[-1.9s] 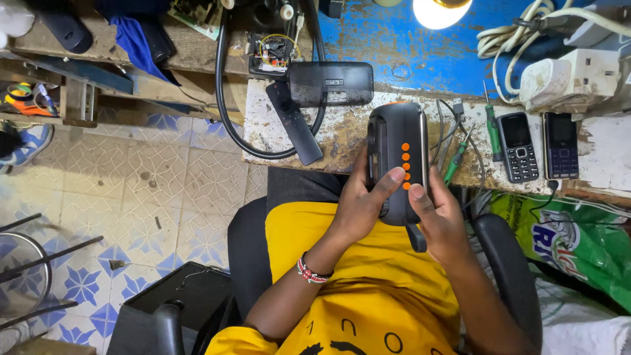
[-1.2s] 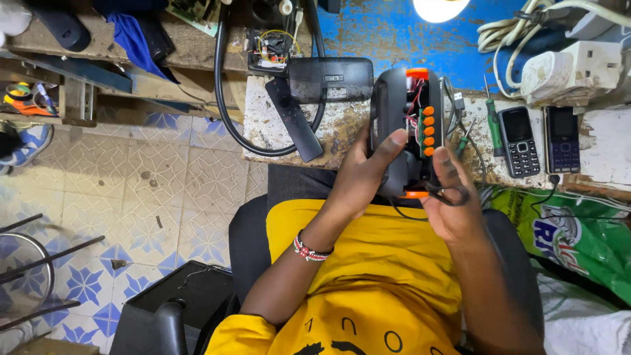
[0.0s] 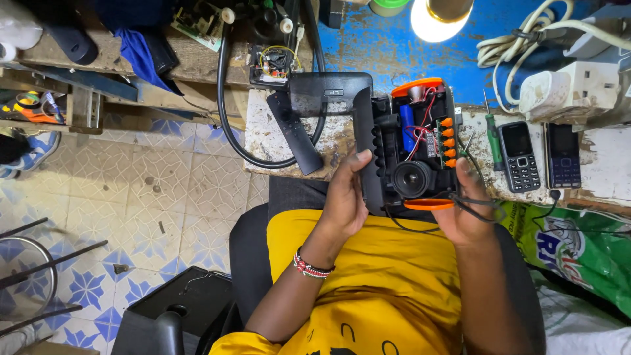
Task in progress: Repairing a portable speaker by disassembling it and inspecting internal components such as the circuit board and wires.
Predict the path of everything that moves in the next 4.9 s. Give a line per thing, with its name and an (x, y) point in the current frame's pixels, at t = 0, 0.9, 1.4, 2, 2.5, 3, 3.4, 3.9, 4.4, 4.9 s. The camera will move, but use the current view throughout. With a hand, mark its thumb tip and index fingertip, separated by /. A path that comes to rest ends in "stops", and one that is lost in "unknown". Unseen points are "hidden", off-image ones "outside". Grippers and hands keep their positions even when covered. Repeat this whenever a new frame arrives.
black and orange portable speaker body: (424, 146) (435, 154) (456, 154) (499, 155) (473, 169) (417, 196) (419, 187) (390, 161) (376, 160) (377, 161)
black speaker front cover: (370, 151) (377, 160) (371, 166) (398, 127) (416, 88) (421, 84) stops
left hand: (365, 153)/(381, 139) (369, 157)/(378, 152) (350, 162)/(400, 152) (400, 113)/(394, 131) (417, 110)/(398, 91) (372, 161)/(412, 147) (406, 199)/(405, 166) (374, 167)/(375, 164) (360, 165)/(362, 174) (357, 163)/(360, 169)
right hand: (465, 161)/(433, 145) (476, 170)/(438, 154) (495, 172)/(430, 157) (546, 180)/(479, 157) (528, 184)/(449, 163) (464, 208)/(419, 193) (426, 222)/(421, 191) (388, 200)/(395, 160) (379, 199)/(397, 156) (413, 175)/(409, 166)

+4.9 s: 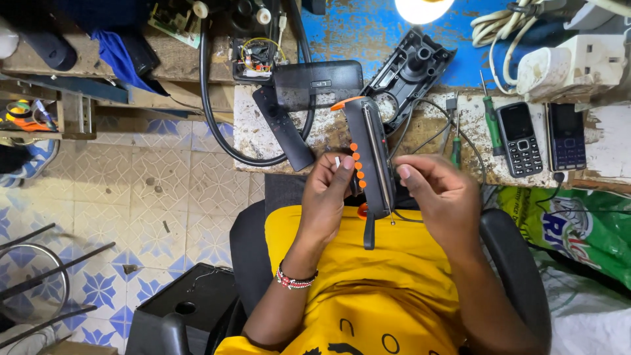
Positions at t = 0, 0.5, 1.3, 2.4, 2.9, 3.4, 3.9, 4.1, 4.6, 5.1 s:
black and orange portable speaker body: (368, 158) (368, 160) (371, 160) (384, 165) (382, 158) (378, 164) (380, 166) (382, 166) (383, 166) (383, 172)
slim green and black screwdriver: (456, 146) (456, 146) (456, 146) (456, 146) (456, 146) (452, 152) (439, 170) (432, 181) (415, 181) (399, 178)
thin black USB cable: (463, 133) (458, 136) (452, 138) (463, 139) (438, 129) stops
left hand: (347, 162)/(351, 167) (367, 171)/(353, 167) (373, 177)/(355, 171) (364, 163)/(367, 168) (351, 152)/(368, 147) (356, 160)/(376, 155) (359, 161)/(379, 153) (366, 165)/(379, 150) (366, 167)/(380, 150) (371, 167)/(385, 155)
right hand: (404, 170)/(401, 161) (398, 179)/(398, 159) (402, 178)/(403, 168) (401, 186)/(406, 178) (477, 163)/(466, 170) (440, 160)/(460, 136) (429, 211)/(419, 185) (421, 192)/(406, 170) (410, 193)/(394, 175) (406, 184)/(390, 177)

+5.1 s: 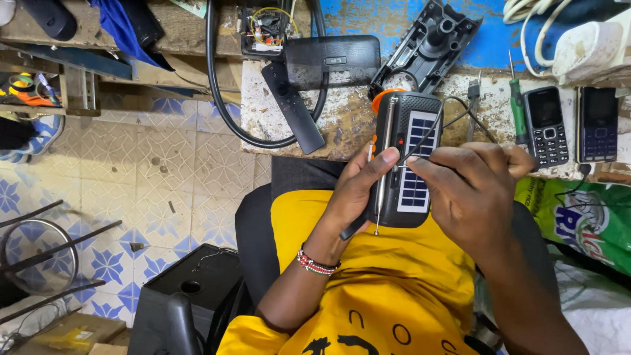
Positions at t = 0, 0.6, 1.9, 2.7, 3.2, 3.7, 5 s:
black and orange portable speaker body: (404, 158) (405, 159) (385, 142) (392, 154) (395, 152) (397, 154) (412, 169)
slim green and black screwdriver: (424, 166) (418, 166) hidden (495, 103) stops
green-handled screwdriver: (518, 105) (518, 105) (529, 113) (526, 94) (474, 130) (412, 172) (413, 201)
left hand: (392, 152)/(407, 139) (392, 149)/(407, 140) (365, 136)/(383, 124) (376, 149)/(390, 131) (375, 147)/(389, 133) (383, 154)/(391, 137) (395, 157)/(411, 155)
right hand: (429, 172)/(413, 164) (433, 165)/(415, 164) (507, 148)/(534, 115) (522, 102)/(536, 95) (436, 177)/(428, 166) (426, 183)/(415, 170) (401, 203)/(414, 200)

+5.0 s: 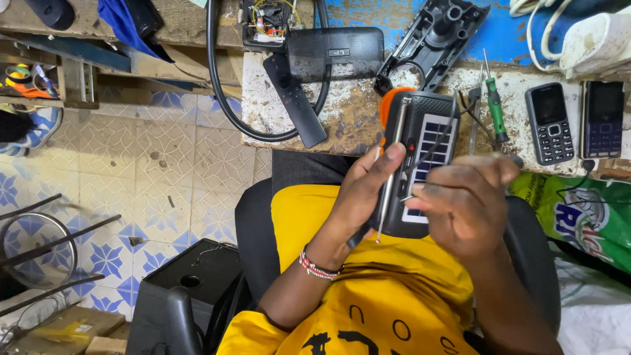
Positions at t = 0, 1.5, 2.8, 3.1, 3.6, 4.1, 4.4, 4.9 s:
black and orange portable speaker body: (414, 163) (412, 126) (404, 125) (406, 126) (403, 126) stops
green-handled screwdriver: (416, 195) (453, 184) (453, 184) (452, 179) (458, 177) (468, 166) (466, 164) (460, 171)
thin black USB cable: (468, 111) (455, 93) (462, 98) stops
left hand: (397, 150)/(414, 149) (426, 130)/(404, 124) (412, 127)/(401, 126) (416, 133)/(402, 125) (409, 130)/(400, 126) (407, 129)/(396, 128) (403, 126)/(397, 125) (398, 125)/(394, 128)
right hand: (403, 197)/(416, 194) (435, 162)/(437, 143) (422, 153)/(430, 139) (425, 150)/(432, 147) (424, 148)/(429, 145) (430, 145)/(431, 132) (422, 146)/(421, 143) (420, 153)/(420, 148)

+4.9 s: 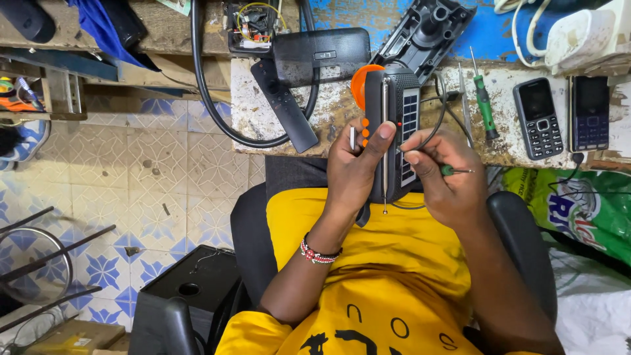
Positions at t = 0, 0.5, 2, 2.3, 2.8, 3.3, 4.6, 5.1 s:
black and orange portable speaker body: (389, 131) (390, 131) (444, 122) (460, 121) (440, 142) (439, 157) (424, 144) (422, 146)
green-handled screwdriver: (450, 171) (448, 163) hidden hidden hidden hidden (466, 117) (466, 117)
thin black USB cable: (444, 104) (445, 101) (481, 75) stops
left hand: (387, 128)/(383, 131) (392, 133)/(390, 127) (436, 147)/(426, 109) (453, 180)/(440, 117) (404, 137)/(379, 83) (387, 184)/(367, 117) (396, 157)/(355, 101) (410, 173)/(373, 100)
right hand: (410, 154)/(409, 149) (410, 145)/(411, 140) (478, 151)/(451, 127) (511, 142)/(470, 116) (490, 168)/(452, 114) (484, 157)/(448, 154) (476, 98)/(491, 70) (446, 147)/(460, 137)

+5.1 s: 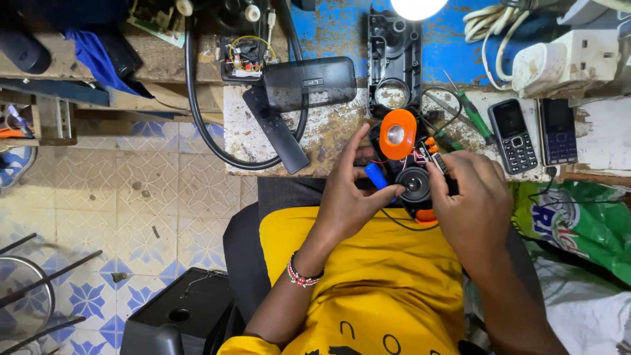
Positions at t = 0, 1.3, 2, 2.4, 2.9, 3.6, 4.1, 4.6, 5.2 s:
black and orange portable speaker body: (411, 166) (408, 163) (419, 147) (415, 141) (411, 145) (398, 140) (390, 141) (386, 142) (388, 146)
green-handled screwdriver: (449, 141) (449, 141) (449, 141) hidden hidden hidden hidden hidden (500, 122)
thin black USB cable: (456, 104) (456, 104) (456, 104) (456, 104) (456, 104) (456, 104) (447, 111) (443, 110) (459, 148)
left hand: (401, 191)/(363, 124) (424, 210)/(354, 129) (423, 201)/(363, 120) (391, 182)/(360, 115) (394, 153)/(381, 97) (403, 142)/(383, 140) (391, 137)/(374, 145) (387, 139)/(374, 145) (387, 144)/(374, 151)
right hand: (432, 167)/(445, 158) (431, 160)/(443, 160) (444, 170)/(464, 146) (441, 180)/(452, 151) (427, 181)/(434, 154) (435, 172)/(426, 143) (422, 148)/(417, 138) (415, 151)/(410, 140) (494, 131)/(505, 119)

